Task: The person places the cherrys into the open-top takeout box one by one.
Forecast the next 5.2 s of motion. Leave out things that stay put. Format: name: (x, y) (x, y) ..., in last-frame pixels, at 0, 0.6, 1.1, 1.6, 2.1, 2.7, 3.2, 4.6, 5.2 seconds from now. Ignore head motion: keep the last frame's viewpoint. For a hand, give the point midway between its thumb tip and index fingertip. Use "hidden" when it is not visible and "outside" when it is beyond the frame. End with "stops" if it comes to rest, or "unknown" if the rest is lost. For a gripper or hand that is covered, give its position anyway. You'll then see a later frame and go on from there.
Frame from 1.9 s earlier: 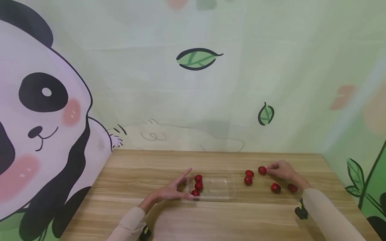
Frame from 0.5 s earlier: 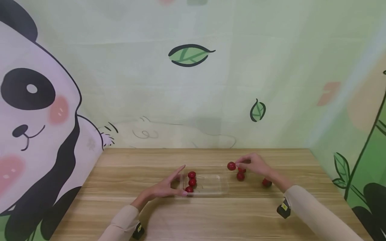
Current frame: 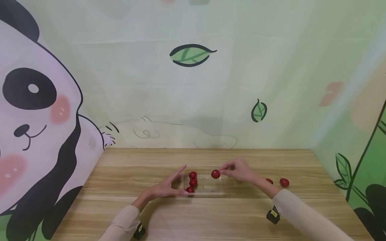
red cherry: (215, 174) (202, 188) stops
right hand: (216, 168) (202, 180) (203, 184) (202, 185) (210, 177) (254, 164) (271, 168) (278, 177) (282, 181)

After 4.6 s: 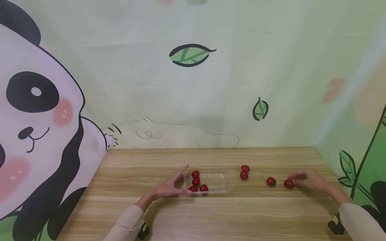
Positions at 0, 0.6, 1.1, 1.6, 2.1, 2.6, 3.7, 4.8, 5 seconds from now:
red cherry: (288, 183) (290, 185) (288, 184) (283, 178) (273, 173) (258, 174) (230, 172) (207, 176) (206, 177)
right hand: (280, 176) (285, 180) (283, 181) (278, 176) (268, 173) (256, 172) (230, 170) (208, 172) (206, 173)

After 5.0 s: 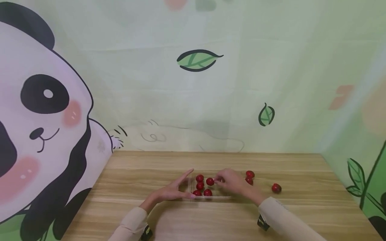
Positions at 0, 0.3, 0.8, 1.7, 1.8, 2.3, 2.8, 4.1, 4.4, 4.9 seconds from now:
right hand: (211, 178) (210, 177) (206, 177) (227, 165) (235, 163) (263, 174) (269, 179) (269, 187) stops

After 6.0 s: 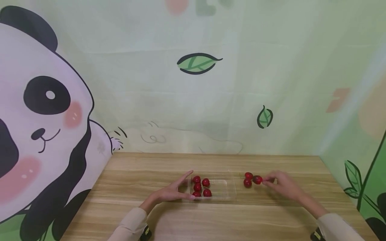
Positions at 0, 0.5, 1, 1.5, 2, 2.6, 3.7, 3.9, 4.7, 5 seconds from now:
red cherry with dark patch: (258, 179) (248, 177) (239, 176) (226, 180) (217, 183) (214, 187) stops
right hand: (254, 178) (246, 176) (239, 175) (226, 178) (218, 180) (215, 183) (215, 177) (225, 171) (243, 175) (245, 179)

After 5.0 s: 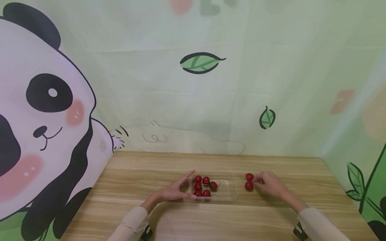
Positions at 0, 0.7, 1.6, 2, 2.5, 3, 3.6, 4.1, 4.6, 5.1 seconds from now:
red cherry: (249, 186) (248, 185) (245, 183) (246, 184) (246, 185) (247, 182) (242, 179) (230, 182) (220, 187) (217, 192)
right hand: (246, 179) (242, 183) (243, 183) (243, 183) (244, 183) (245, 180) (241, 178) (230, 178) (221, 183) (217, 187)

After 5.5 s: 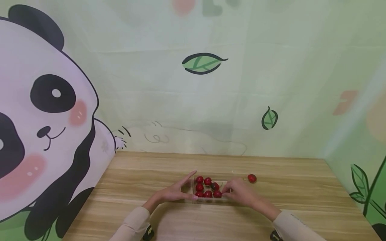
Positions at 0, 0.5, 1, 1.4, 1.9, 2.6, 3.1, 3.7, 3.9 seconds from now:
right hand: (218, 189) (218, 188) (236, 170) (237, 174) (238, 181) (248, 175) stops

